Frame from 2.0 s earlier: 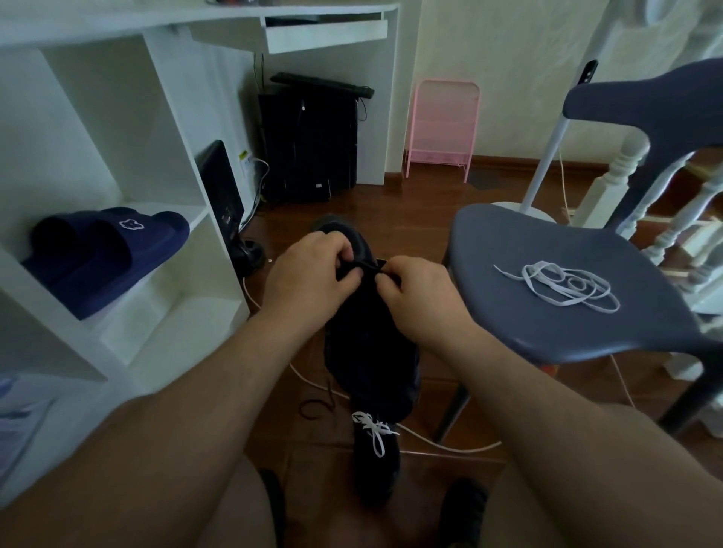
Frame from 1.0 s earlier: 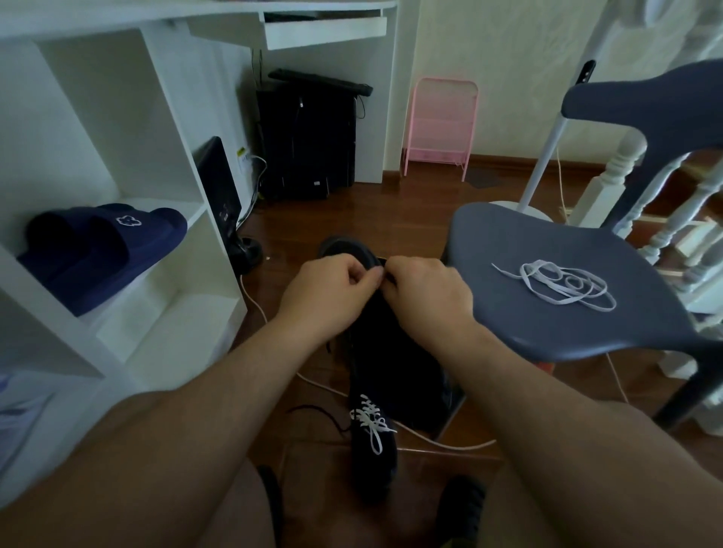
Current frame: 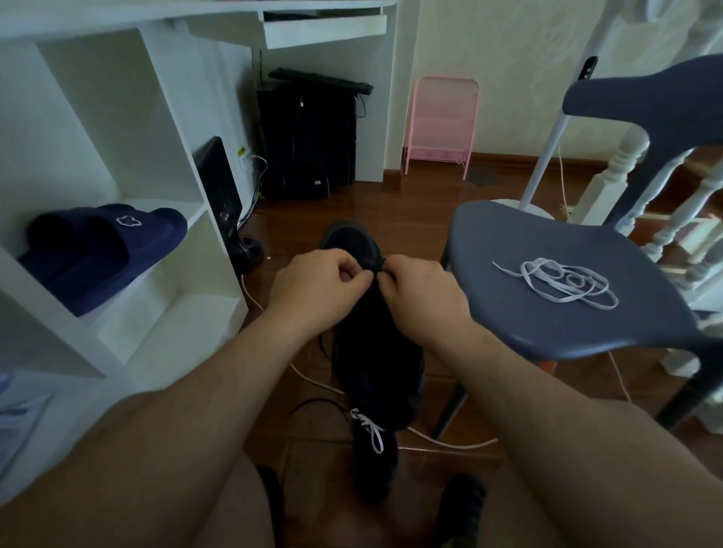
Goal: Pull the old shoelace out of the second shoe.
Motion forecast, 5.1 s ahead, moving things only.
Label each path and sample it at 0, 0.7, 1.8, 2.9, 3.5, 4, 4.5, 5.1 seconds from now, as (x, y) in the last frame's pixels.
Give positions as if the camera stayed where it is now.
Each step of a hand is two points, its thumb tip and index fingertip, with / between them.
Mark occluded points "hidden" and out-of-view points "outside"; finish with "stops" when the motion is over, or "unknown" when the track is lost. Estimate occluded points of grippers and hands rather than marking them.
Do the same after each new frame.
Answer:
black shoe: (374, 330) (376, 323) (397, 308) (382, 335) (370, 307) (380, 319) (324, 305) (370, 327)
black shoelace: (366, 272) (367, 270) (326, 327) (372, 273) (385, 266) (385, 262) (443, 227) (393, 261)
left hand: (376, 263)/(364, 278) (376, 262)/(377, 281) (343, 286)/(326, 298) (380, 268)/(376, 274) (359, 273)/(347, 272) (377, 280)/(359, 288) (313, 275)/(301, 279) (364, 284)/(346, 290)
right hand: (381, 271)/(389, 287) (389, 268)/(397, 285) (423, 259)/(434, 279) (396, 279)/(378, 252) (397, 276)/(388, 263) (395, 264)/(395, 261) (499, 245)/(489, 220) (387, 269)/(393, 276)

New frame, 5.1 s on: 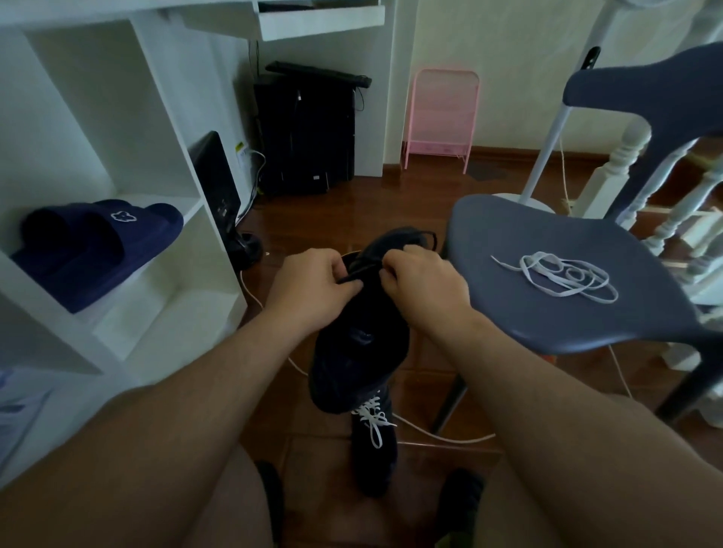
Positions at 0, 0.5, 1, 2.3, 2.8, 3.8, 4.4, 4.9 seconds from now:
black shoe: (366, 322) (329, 322) (358, 328) (362, 333) (316, 316) (323, 414) (317, 446) (314, 437)
black shoelace: (390, 255) (421, 271) (392, 242) (391, 255) (439, 273) (411, 266) (372, 283) (387, 262)
left hand: (360, 279)/(342, 285) (326, 278)/(307, 284) (356, 280)/(335, 286) (358, 283)/(340, 290) (299, 272)/(282, 278) (294, 384)/(300, 385) (342, 387)/(315, 352) (363, 255)/(397, 257)
right hand: (383, 264)/(389, 270) (421, 264)/(435, 274) (375, 280)/(369, 265) (367, 286)/(385, 280) (447, 261)/(460, 281) (387, 245)/(392, 267) (382, 274)/(365, 274) (384, 237)/(375, 235)

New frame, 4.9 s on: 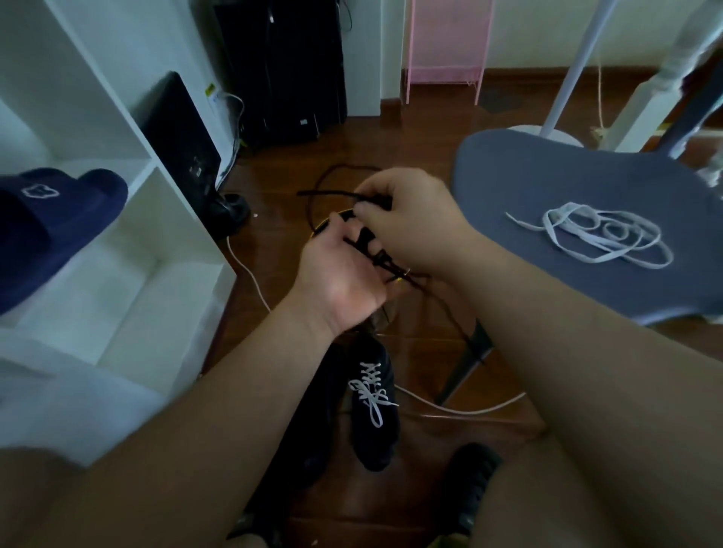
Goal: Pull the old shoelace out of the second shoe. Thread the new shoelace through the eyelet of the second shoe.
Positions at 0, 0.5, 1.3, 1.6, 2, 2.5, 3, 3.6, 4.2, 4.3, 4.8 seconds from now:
black shoelace: (367, 232) (355, 185) (367, 217) hidden hidden hidden hidden hidden hidden hidden hidden
white shoelace: (599, 234) (599, 234) (599, 234) (565, 217) (493, 286) (381, 403) (359, 425) (368, 447) (432, 426) (413, 406) (405, 370)
left hand: (337, 224)/(383, 222) (339, 130)/(359, 153) (381, 243)/(372, 227) (383, 236)/(384, 232) (472, 252)/(460, 218) (337, 342)/(339, 348) (328, 322)/(348, 347) (353, 343)/(368, 363) (319, 364)/(323, 372) (299, 401)/(301, 411) (310, 404)/(304, 398)
right hand: (359, 201)/(347, 198) (366, 215)/(389, 162) (483, 175)/(469, 143) (534, 230)/(566, 210) (471, 265)/(478, 277) (406, 372)/(386, 373) (393, 379)/(366, 374) (375, 414)/(346, 364) (377, 343)/(388, 354) (375, 336)/(386, 346) (371, 298)/(367, 291)

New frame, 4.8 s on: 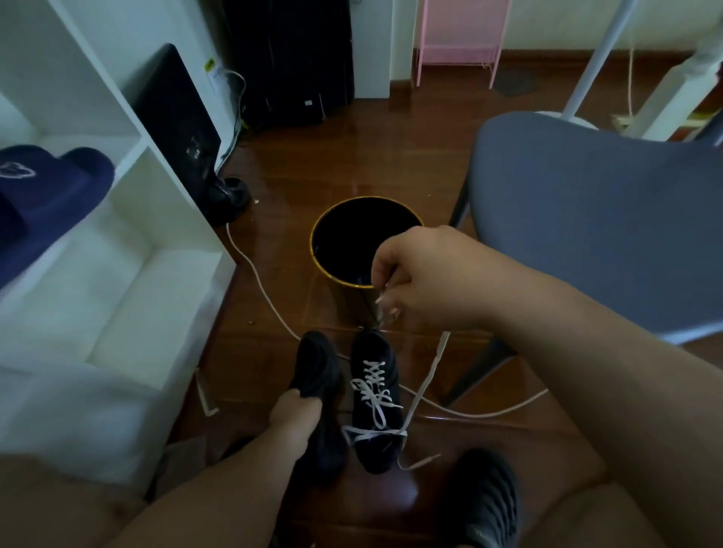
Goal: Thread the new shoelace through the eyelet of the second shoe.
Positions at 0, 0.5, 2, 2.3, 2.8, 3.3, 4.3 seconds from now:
black shoe: (319, 407) (325, 357) (288, 193) (290, 185) (288, 193) (367, 292) (372, 310)
white shoelace: (421, 390) (425, 482) (349, 527) hidden hidden (354, 300) (333, 309)
left hand: (310, 404)/(304, 397) (325, 323)/(330, 327) (328, 239)/(346, 200) (310, 224)/(320, 170) (306, 212)/(325, 215) (354, 249)/(376, 254) (330, 260)/(334, 216)
right hand: (381, 301)/(377, 294) (362, 297)/(359, 301) (359, 223)/(413, 191) (301, 245)/(362, 185) (328, 220)/(331, 176) (398, 222)/(367, 204) (366, 265)/(368, 274)

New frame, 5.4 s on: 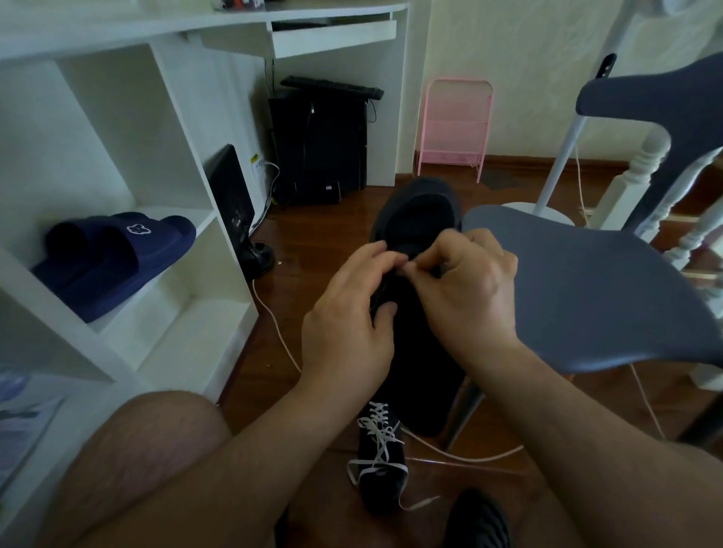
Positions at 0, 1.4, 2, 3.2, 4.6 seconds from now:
black shoe: (413, 311) (421, 316) (400, 311) (377, 299) (385, 293)
white shoelace: (402, 269) hidden (405, 246) (372, 251) (318, 304)
left hand: (390, 304)/(402, 258) (395, 284)/(410, 232) (374, 278)/(371, 217) (343, 257)/(337, 269) (251, 293)/(268, 292)
right hand: (411, 262)/(422, 272) (418, 267)/(418, 269) (409, 270)/(424, 260) (405, 252)/(423, 278) (424, 229)/(450, 258)

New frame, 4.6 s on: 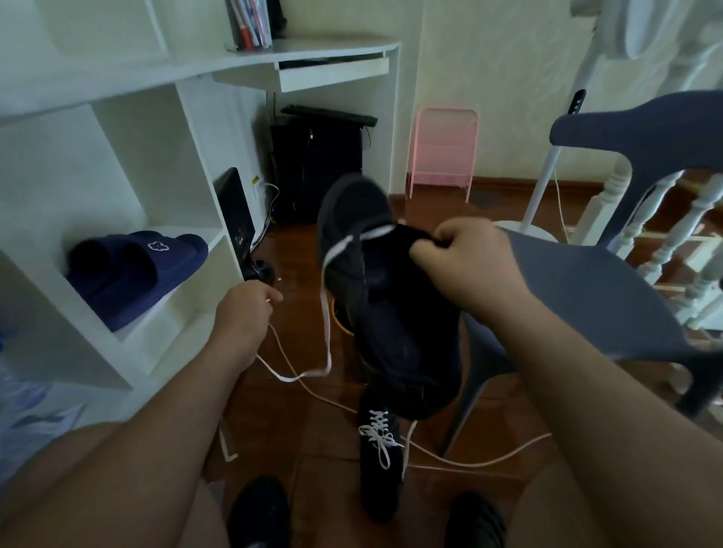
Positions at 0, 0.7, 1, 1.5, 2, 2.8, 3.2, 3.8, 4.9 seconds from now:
black shoe: (390, 297) (366, 292) (370, 289) (368, 292) (372, 309) (380, 336) (387, 314) (349, 320) (350, 318)
white shoelace: (327, 311) (365, 275) (335, 377) (342, 273) (349, 277) (383, 289) (394, 263) (373, 288) (378, 292)
left hand: (267, 301)/(282, 301) (357, 273)/(365, 259) (362, 273)/(365, 260) (364, 258)/(347, 249) (369, 265)/(355, 238) (364, 313)/(390, 252) (358, 295)/(340, 296) (322, 294)/(320, 299) (321, 286)/(322, 293)
right hand: (422, 242)/(444, 266) (404, 271)/(403, 264) (408, 266)/(407, 264) (396, 266)/(392, 246) (390, 272)/(382, 259) (401, 275)/(390, 266) (434, 255)/(427, 258) (395, 302)/(393, 296) (391, 293)/(385, 292)

